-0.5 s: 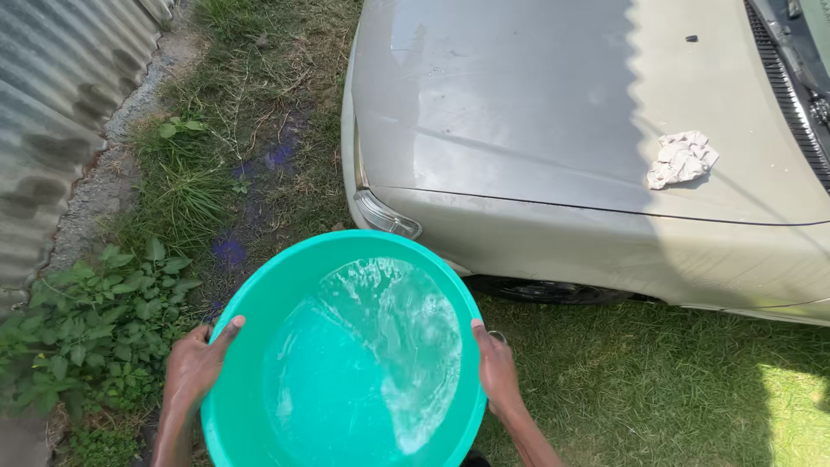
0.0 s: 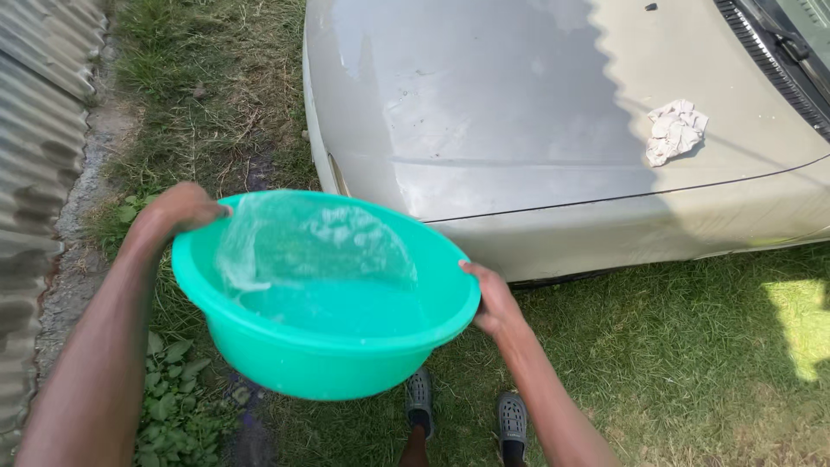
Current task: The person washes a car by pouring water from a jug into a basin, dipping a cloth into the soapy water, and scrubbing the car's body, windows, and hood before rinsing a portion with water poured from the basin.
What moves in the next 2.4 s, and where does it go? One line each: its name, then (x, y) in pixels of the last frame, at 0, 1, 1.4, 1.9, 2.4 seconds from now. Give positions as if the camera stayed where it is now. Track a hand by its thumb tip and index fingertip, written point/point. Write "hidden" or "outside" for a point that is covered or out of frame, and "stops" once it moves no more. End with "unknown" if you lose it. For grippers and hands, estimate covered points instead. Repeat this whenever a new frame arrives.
green plastic basin: (327, 292) (582, 361) (638, 421) outside (738, 391)
left hand: (226, 212)/(207, 226) (486, 226)/(487, 249) (531, 260)/(518, 268) (564, 267)/(600, 238) (648, 251)/(692, 239)
right hand: (465, 263)/(450, 268) (698, 442)/(703, 424) outside outside (770, 466)/outside

